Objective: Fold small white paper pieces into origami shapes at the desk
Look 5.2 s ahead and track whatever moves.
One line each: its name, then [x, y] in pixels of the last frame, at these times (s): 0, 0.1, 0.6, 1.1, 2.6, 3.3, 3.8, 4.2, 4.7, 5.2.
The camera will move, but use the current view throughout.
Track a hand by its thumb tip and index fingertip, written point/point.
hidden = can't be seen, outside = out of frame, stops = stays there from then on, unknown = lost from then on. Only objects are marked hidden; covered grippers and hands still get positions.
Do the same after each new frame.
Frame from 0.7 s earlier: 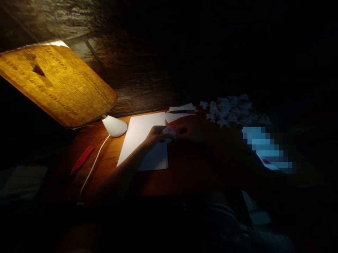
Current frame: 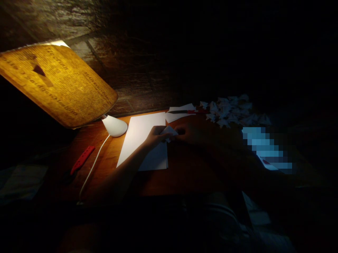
small folded white origami paper: [170, 133] [170, 133] [169, 129] [168, 130] [167, 126] [167, 130] [168, 133] [170, 137] [167, 136] [168, 134]
left hand: [174, 135]/[170, 136] [173, 134]/[169, 136] [173, 132]/[166, 134] [173, 134]/[168, 132] [171, 128]/[167, 129] [172, 131]/[164, 123] [172, 132]/[168, 130] [174, 137]/[171, 135] [173, 134]/[168, 133] [173, 135]/[171, 127]
right hand: [171, 139]/[174, 139] [171, 139]/[173, 139] [171, 134]/[176, 137] [172, 136]/[174, 136] [175, 128]/[176, 126] [173, 129]/[171, 127] [174, 128]/[173, 129] [174, 128]/[175, 130] [172, 132]/[173, 131] [173, 129]/[176, 130]

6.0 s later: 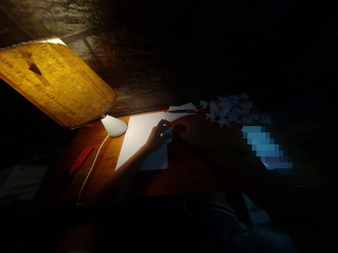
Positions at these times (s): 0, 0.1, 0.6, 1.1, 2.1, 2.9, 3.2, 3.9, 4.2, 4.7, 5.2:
left hand: [172, 136]/[170, 128] [172, 136]/[170, 128] [176, 133]/[170, 136] [175, 133]/[168, 137] [176, 132]/[170, 133] [175, 131]/[169, 133] [174, 131]/[168, 133] [173, 132]/[167, 133] [173, 133]/[167, 133] [174, 133]/[171, 131] [173, 132]/[169, 135]

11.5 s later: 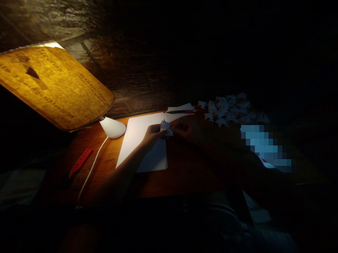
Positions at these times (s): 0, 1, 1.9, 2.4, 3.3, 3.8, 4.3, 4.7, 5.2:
right hand: [173, 130]/[173, 131] [174, 134]/[172, 135] [171, 134]/[170, 134] [170, 129]/[172, 131] [168, 137]/[170, 135] [168, 136]/[170, 135] [167, 137]/[169, 138] stops

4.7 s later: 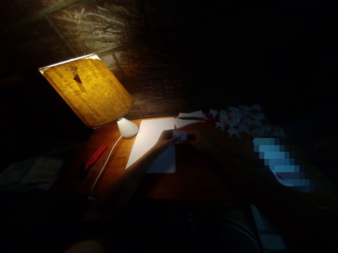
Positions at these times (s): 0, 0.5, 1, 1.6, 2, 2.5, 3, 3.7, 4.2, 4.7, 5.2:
left hand: [184, 138]/[180, 138] [182, 138]/[178, 138] [183, 138]/[179, 138] [182, 137]/[176, 139] [178, 131]/[172, 135] [184, 139]/[176, 140] [183, 141]/[173, 142] [181, 135]/[174, 133] [180, 134]/[176, 133] [181, 134]/[175, 131] [183, 136]/[178, 137]
right hand: [179, 143]/[178, 141] [178, 142]/[179, 142] [179, 139]/[183, 141] [180, 140]/[185, 142] [179, 139]/[182, 140] [183, 133]/[185, 136] [181, 138]/[188, 140] [183, 134]/[187, 128] [184, 132]/[183, 131] [184, 134]/[184, 131] [182, 136]/[184, 134]

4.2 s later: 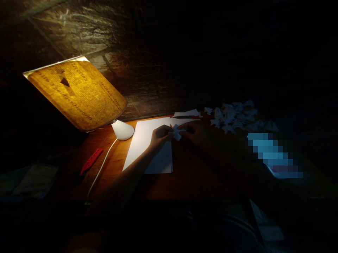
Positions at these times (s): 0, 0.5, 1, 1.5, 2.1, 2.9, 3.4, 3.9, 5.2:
small folded white origami paper: [176, 132] [177, 133] [176, 133] [176, 134] [177, 137] [177, 140] [176, 136] [176, 137] [176, 131]
left hand: [176, 134]/[171, 133] [177, 134]/[171, 131] [179, 135]/[174, 137] [177, 135]/[174, 136] [178, 138]/[175, 137] [181, 141]/[177, 140] [178, 137]/[175, 136] [178, 138]/[175, 139] [176, 133]/[173, 132]
right hand: [179, 132]/[178, 130] [179, 133]/[180, 130] [177, 135]/[180, 133] [177, 138]/[180, 137] [180, 139]/[181, 139] [179, 141]/[179, 142] [177, 138]/[179, 138] [178, 139]/[176, 139] [178, 133]/[180, 131]

